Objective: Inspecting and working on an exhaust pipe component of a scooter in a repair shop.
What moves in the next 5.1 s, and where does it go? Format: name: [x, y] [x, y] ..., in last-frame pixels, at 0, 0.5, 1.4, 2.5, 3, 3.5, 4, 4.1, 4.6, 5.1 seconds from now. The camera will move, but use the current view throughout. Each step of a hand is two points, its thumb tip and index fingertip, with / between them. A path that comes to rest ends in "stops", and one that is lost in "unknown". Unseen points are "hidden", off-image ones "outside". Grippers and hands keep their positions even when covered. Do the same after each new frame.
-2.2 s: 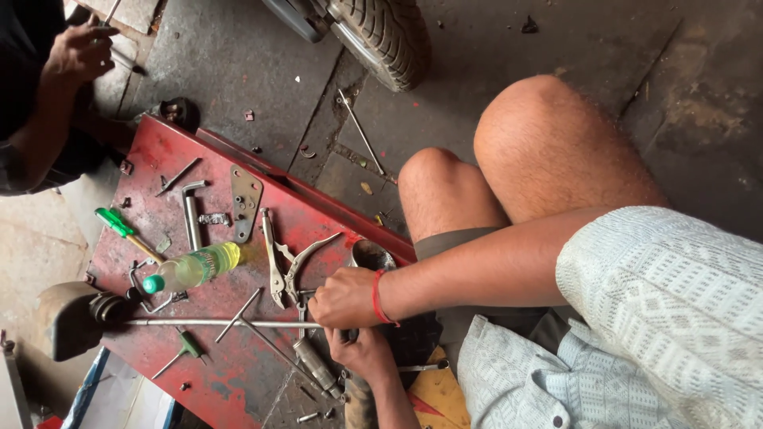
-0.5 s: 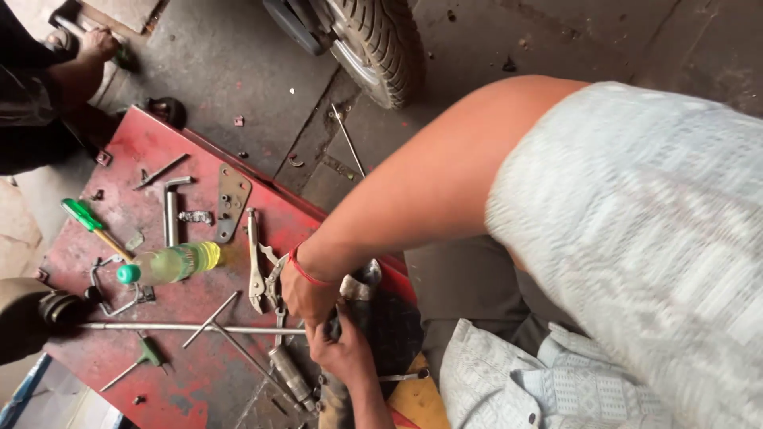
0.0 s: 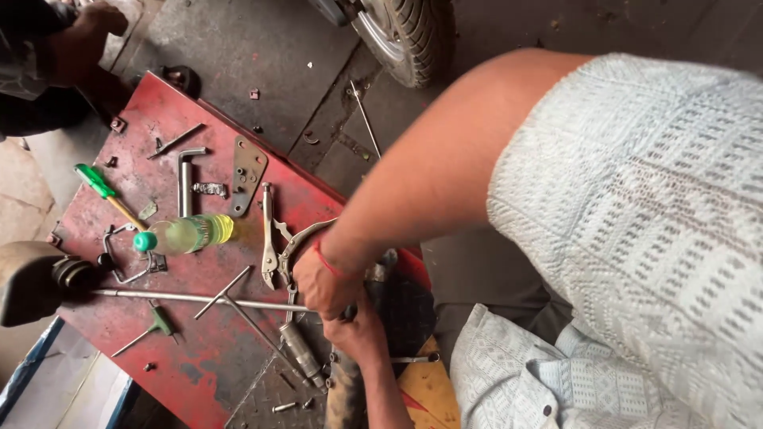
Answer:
right hand: [321, 300]/[320, 295] [353, 306]/[349, 302] [349, 299]/[344, 295] [339, 299]/[340, 290] [341, 291]/[338, 287] [333, 290]/[328, 287] [342, 293]/[337, 286] [343, 291]/[341, 286] [343, 293]/[337, 289] [340, 303]/[339, 295]

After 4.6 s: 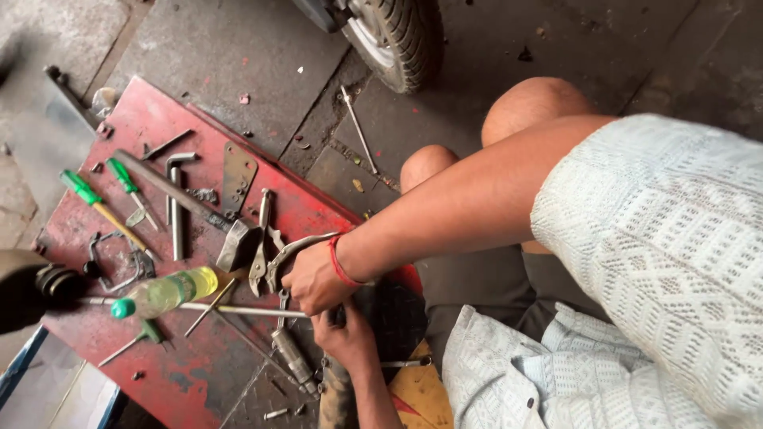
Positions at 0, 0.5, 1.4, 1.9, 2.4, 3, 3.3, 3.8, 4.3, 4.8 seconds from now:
black exhaust pipe with shiny metal tip: [349, 330] [345, 323] [348, 308] [352, 307] [357, 308] [347, 308] stops
left hand: [343, 292]/[333, 287] [352, 293]/[335, 294] [371, 289]/[330, 279] [386, 292]/[328, 274] [385, 285]/[332, 279] [379, 295]/[323, 287] stops
right hand: [328, 300]/[323, 296] [326, 310]/[324, 302] [345, 265]/[327, 265] [339, 250]/[340, 246] [344, 261]/[343, 259] [328, 261]/[325, 261] [330, 259]/[327, 262] [331, 262]/[326, 267] [327, 263]/[327, 265] [324, 268]/[322, 269]

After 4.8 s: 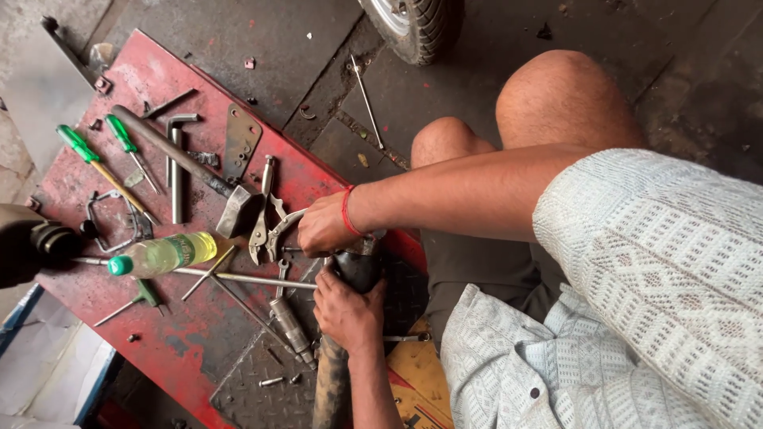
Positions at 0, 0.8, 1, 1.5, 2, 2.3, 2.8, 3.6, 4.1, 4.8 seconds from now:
right hand: [327, 251]/[325, 252] [326, 274]/[326, 268] [327, 269]/[324, 261] [333, 239]/[327, 242] [331, 242]/[328, 250] [330, 246]/[328, 251] [330, 246]/[327, 249] [339, 241]/[334, 242] [343, 246]/[336, 243] [334, 241]/[334, 237]

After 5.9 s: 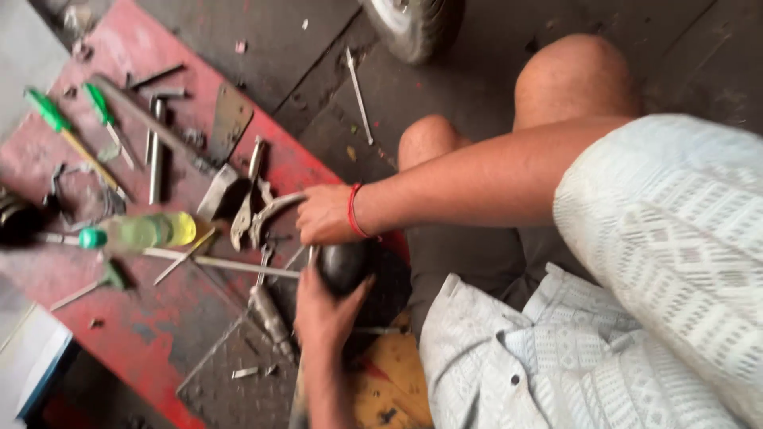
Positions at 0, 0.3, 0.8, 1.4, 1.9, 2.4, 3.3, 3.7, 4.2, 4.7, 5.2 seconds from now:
black exhaust pipe with shiny metal tip: [339, 275] [332, 280] [324, 273] [325, 269] [325, 271] [325, 269] [325, 269] [322, 266] [321, 268] [328, 266] [331, 264]
left hand: [368, 275]/[308, 250] [363, 296]/[306, 276] [350, 278]/[285, 276] [354, 275]/[294, 261] [356, 278]/[294, 264] [357, 277]/[294, 263] [359, 276]/[293, 260] [360, 272]/[292, 260] [354, 272]/[293, 261] [357, 273]/[296, 257] [361, 273]/[300, 259]
right hand: [321, 234]/[323, 232] [339, 239]/[337, 238] [350, 230]/[352, 226] [345, 224]/[349, 222] [339, 214]/[330, 216] [334, 221]/[335, 220] [336, 230]/[337, 229] [336, 231]/[334, 230] [327, 227]/[335, 228] [338, 205]/[325, 210] [336, 212]/[331, 217]

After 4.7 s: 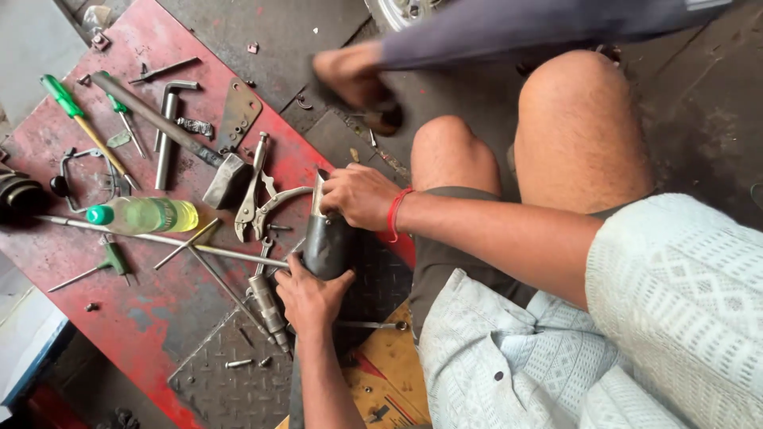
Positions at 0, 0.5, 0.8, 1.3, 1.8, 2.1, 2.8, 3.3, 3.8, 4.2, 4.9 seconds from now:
right hand: [338, 206]/[325, 210] [336, 212]/[330, 217] [330, 216]/[329, 215] [335, 218]/[332, 217] [335, 220]/[334, 218] [337, 222]/[334, 221] [336, 228]/[335, 222] [337, 221]/[338, 215] [337, 205]/[336, 197] [338, 206]/[330, 206] [334, 205]/[332, 207]

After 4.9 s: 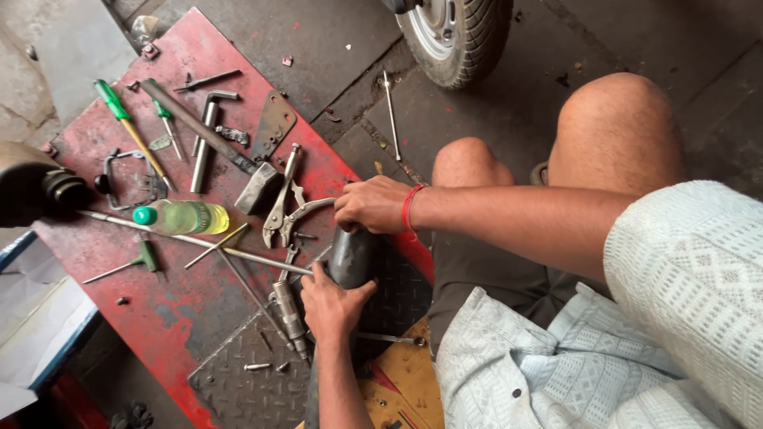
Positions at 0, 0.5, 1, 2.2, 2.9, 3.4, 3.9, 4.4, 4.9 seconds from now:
black exhaust pipe with shiny metal tip: [349, 272] [352, 269] [354, 269] [355, 270] [349, 269] [358, 255] [362, 253] [360, 256] [345, 250]
left hand: [376, 285]/[321, 264] [377, 283]/[323, 264] [379, 283]/[324, 264] [379, 281]/[329, 255] [376, 280]/[322, 255] [378, 263]/[317, 234] [381, 263]/[333, 220] [388, 253]/[350, 220] [375, 247]/[319, 222]
right hand: [356, 225]/[354, 226] [352, 226]/[350, 226] [357, 233]/[356, 229] [355, 235]/[350, 235] [360, 225]/[359, 221] [394, 180]/[396, 174] [381, 200]/[379, 195] [372, 205]/[367, 201] [369, 210]/[365, 206]

